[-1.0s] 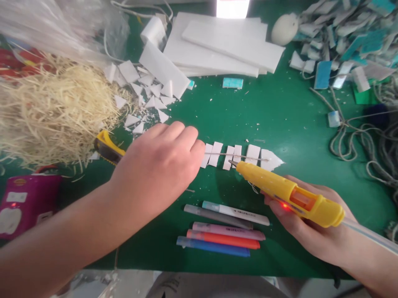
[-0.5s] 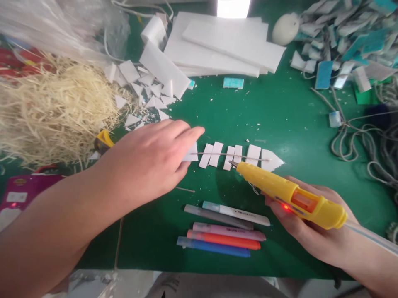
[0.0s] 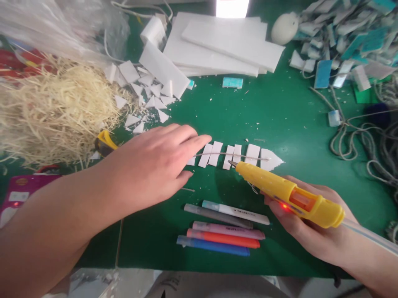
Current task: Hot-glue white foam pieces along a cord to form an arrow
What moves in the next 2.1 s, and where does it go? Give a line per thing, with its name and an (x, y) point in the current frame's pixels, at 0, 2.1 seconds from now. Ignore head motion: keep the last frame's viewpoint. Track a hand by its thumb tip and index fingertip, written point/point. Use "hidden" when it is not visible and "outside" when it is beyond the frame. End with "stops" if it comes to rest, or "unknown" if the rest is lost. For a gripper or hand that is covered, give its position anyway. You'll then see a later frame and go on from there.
left hand: (187, 162)/(208, 141) (215, 160)/(233, 136)

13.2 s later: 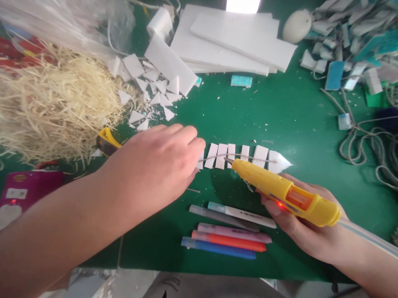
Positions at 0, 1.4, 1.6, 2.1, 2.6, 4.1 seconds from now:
yellow hot glue gun: (285, 193) (284, 216) (280, 215) (281, 214) (278, 209) (284, 203)
thin grey cord: (223, 155) hidden hidden hidden (235, 157) (235, 157)
right hand: (263, 199)/(267, 204) (272, 215)/(270, 217) (275, 218)/(276, 224) (274, 216)/(272, 221) (272, 214)/(269, 214) (274, 207)/(281, 216)

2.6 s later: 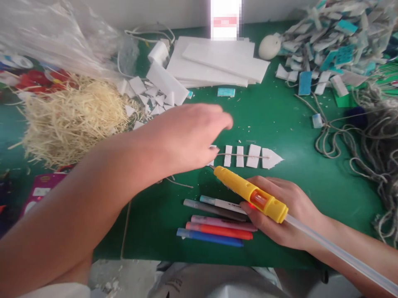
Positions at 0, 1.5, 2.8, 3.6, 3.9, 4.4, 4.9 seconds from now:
yellow hot glue gun: (251, 194) (257, 188) (259, 188) (260, 190) (260, 190) (260, 187) (258, 183)
narrow white foam strip: (212, 156) (212, 156) (206, 156) stops
left hand: (214, 145)/(227, 131) (201, 161)/(214, 136) (198, 151)/(199, 161) (193, 161)/(198, 138) (194, 160)/(202, 141) (209, 164)/(219, 139) (216, 164)/(222, 138)
right hand: (246, 197)/(245, 199) (249, 192)/(255, 200) (251, 194)/(259, 204) (251, 195)/(259, 204) (250, 194)/(260, 205) (248, 192)/(254, 199) (248, 188)/(252, 197)

